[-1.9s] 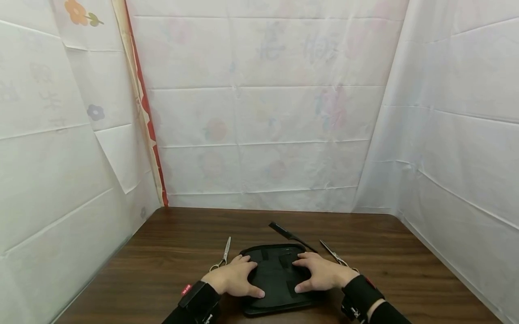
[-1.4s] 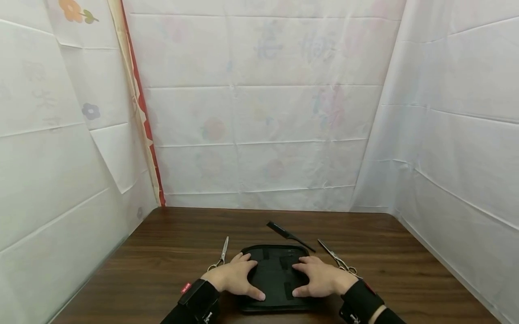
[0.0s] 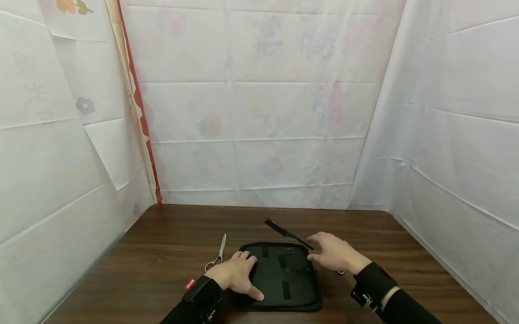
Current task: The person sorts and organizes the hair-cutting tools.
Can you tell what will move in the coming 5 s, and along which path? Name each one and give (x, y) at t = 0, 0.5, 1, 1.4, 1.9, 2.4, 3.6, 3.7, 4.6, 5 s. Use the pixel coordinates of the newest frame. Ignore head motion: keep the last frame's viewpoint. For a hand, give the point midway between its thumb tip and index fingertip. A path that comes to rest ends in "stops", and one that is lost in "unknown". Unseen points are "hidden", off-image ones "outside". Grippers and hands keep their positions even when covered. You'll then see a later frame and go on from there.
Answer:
silver thinning scissors: (341, 271) (341, 271) (341, 271) (333, 254) (331, 254) (333, 257) (333, 256) (332, 256) (317, 250) (308, 248)
right hand: (301, 252) (319, 247) (330, 269) (334, 269) (335, 270) (337, 273) (338, 272) (337, 273) (318, 269) (310, 270)

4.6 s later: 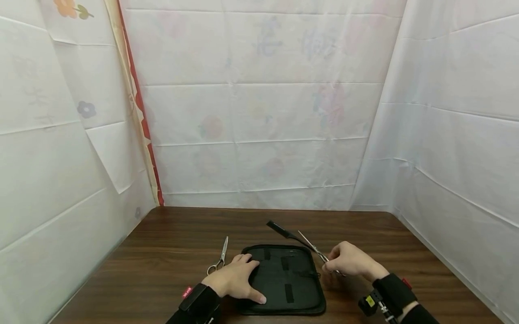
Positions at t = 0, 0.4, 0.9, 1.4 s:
silver thinning scissors: (319, 254) (311, 254) (305, 253) (295, 252)
left hand: (255, 282) (255, 282) (254, 282) (254, 269)
right hand: (322, 271) (313, 272) (306, 270) (297, 267)

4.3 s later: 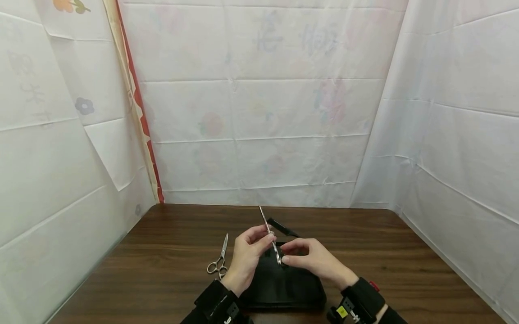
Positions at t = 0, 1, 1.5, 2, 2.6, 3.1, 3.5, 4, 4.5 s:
silver thinning scissors: (272, 239) (263, 239) (263, 241) (261, 242) (256, 241) (257, 240) (257, 239) (253, 242) (249, 242)
left hand: (266, 232) (258, 234) (258, 235) (258, 237) (254, 236) (254, 238) (254, 239) (250, 243) (245, 243)
right hand: (276, 255) (286, 267) (285, 279) (285, 282) (286, 284) stops

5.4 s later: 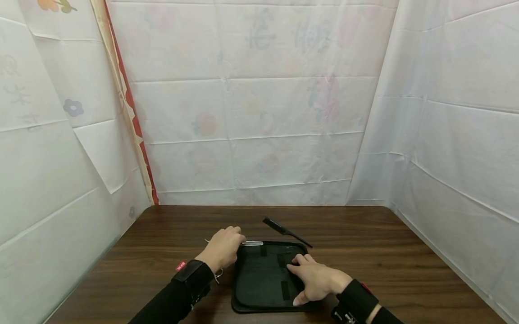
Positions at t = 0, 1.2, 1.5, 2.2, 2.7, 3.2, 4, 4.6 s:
silver thinning scissors: (238, 243) (235, 247) (236, 247) (240, 247) (242, 248) (246, 248) stops
left hand: (231, 249) (229, 255) (231, 255) (235, 254) (237, 253) (241, 254) stops

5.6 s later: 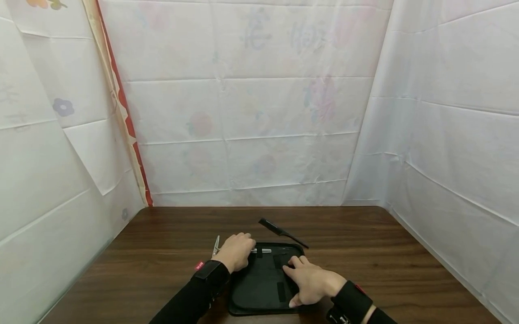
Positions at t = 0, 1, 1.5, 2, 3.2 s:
left hand: (243, 255) (245, 256) (244, 256) (236, 253) (225, 258)

